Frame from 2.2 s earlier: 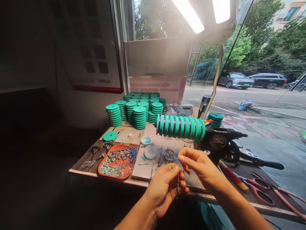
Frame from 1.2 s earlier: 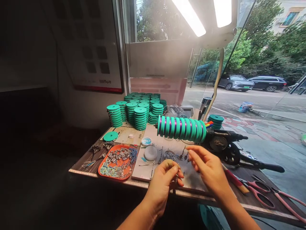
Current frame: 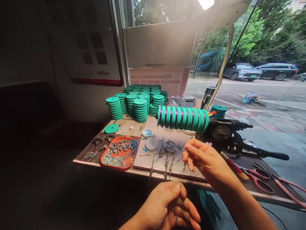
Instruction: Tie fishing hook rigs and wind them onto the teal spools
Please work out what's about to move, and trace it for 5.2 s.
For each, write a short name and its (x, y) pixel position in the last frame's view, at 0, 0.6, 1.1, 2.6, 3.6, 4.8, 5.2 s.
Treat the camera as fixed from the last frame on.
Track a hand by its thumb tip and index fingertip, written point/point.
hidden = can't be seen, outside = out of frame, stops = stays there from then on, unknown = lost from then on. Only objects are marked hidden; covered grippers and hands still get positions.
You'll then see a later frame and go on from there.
fishing line rig with metal sinker and beads: (177, 208) (174, 208) (186, 162) (177, 195) (176, 190) (184, 167) (187, 156)
left hand: (181, 180)/(186, 196) (179, 189)/(185, 205) (188, 151)/(194, 160) (183, 171)/(187, 185) (179, 174)/(182, 186) (184, 171)/(189, 154) (189, 144)/(191, 153)
right hand: (186, 145)/(188, 151) (185, 143)/(186, 148) (185, 143)/(188, 148) (185, 141)/(188, 147) (185, 140)/(187, 146) (185, 139)/(187, 144) (185, 140)/(188, 148)

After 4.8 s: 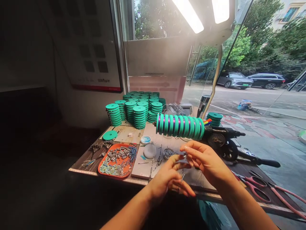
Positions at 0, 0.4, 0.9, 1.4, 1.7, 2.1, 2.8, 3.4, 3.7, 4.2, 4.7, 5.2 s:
fishing line rig with metal sinker and beads: (182, 176) (185, 164) (182, 185) (182, 204) (181, 206) (180, 204) (179, 188) (181, 175) (181, 182) (182, 186) (180, 180) (188, 156)
left hand: (183, 180)/(187, 162) (187, 152)/(189, 161) (183, 164)/(185, 173) (180, 168)/(184, 176) (181, 171)/(184, 180) (181, 172)/(184, 180) (181, 165)/(185, 166) (187, 154)/(187, 159) (186, 161)/(186, 166) (185, 169)/(188, 173) (184, 164)/(185, 169) (187, 169)/(188, 157)
right hand: (183, 148)/(185, 153) (183, 149)/(186, 156) (183, 149)/(186, 156) (183, 149)/(185, 156) (182, 148)/(184, 155) (183, 148)/(185, 155) (183, 148)/(186, 155) (183, 148)/(186, 156) (183, 150)/(187, 158) (183, 159)/(186, 167) (186, 155)/(185, 162) (191, 148)/(191, 153)

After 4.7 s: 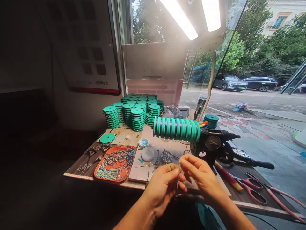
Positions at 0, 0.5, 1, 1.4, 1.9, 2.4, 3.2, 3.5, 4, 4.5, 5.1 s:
fishing line rig with metal sinker and beads: (177, 183) (185, 159) (187, 186) (181, 207) (180, 208) (188, 169) (178, 206) (179, 208) (179, 204) (178, 204) (189, 164)
left hand: (182, 168)/(182, 173) (185, 172)/(186, 160) (188, 180)/(193, 192) (183, 194)/(187, 210) (182, 198)/(187, 211) (192, 165)/(193, 172) (186, 181)/(189, 198) (186, 183)/(188, 201) (182, 185)/(183, 196) (182, 189)/(180, 198) (192, 154)/(194, 164)
right hand: (183, 158)/(183, 165) (189, 151)/(189, 155) (189, 154)/(190, 160) (187, 156)/(189, 160) (187, 154)/(189, 158) (187, 153)/(189, 158) (185, 154)/(188, 160) (185, 155)/(188, 160) (186, 153)/(189, 158) stops

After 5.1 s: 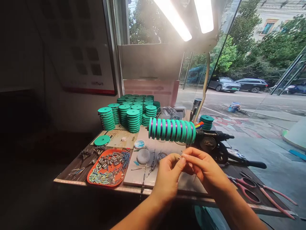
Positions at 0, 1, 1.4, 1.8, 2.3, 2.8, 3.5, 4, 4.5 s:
fishing line rig with metal sinker and beads: (184, 167) (178, 203) (173, 210) (174, 211) (180, 187) (180, 180) (179, 191) (178, 185) (181, 177)
left hand: (187, 157)/(189, 167) (181, 173)/(182, 180) (179, 174)/(181, 183) (179, 176)/(181, 185) (180, 169)/(183, 167) (187, 160)/(189, 164) (183, 172)/(185, 178) (183, 168)/(185, 175) (186, 168)/(184, 178)
right hand: (183, 155)/(185, 159) (182, 150)/(182, 154) (183, 149)/(184, 153) (183, 150)/(184, 154) (182, 152)/(183, 156) (182, 155)/(184, 160) (179, 166)/(181, 173) (178, 163)/(180, 170) (178, 162)/(180, 169)

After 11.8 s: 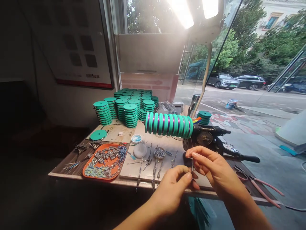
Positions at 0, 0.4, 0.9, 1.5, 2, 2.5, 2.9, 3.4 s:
fishing line rig with metal sinker and beads: (193, 169) (184, 190) (180, 204) (184, 202) (187, 173) (179, 203) (182, 199) (183, 199)
left hand: (192, 171)/(198, 178) (186, 181)/(190, 196) (184, 192)/(188, 208) (186, 197)/(191, 204) (191, 167)/(194, 178) (184, 179)/(192, 193) (183, 179)/(192, 188) (186, 184)/(186, 193)
right hand: (190, 153)/(189, 155) (184, 155)/(185, 160) (184, 156)/(185, 161) (185, 155)/(187, 159) (187, 155)/(187, 161) (184, 157)/(186, 161) (185, 156)/(187, 160) (185, 155)/(187, 158)

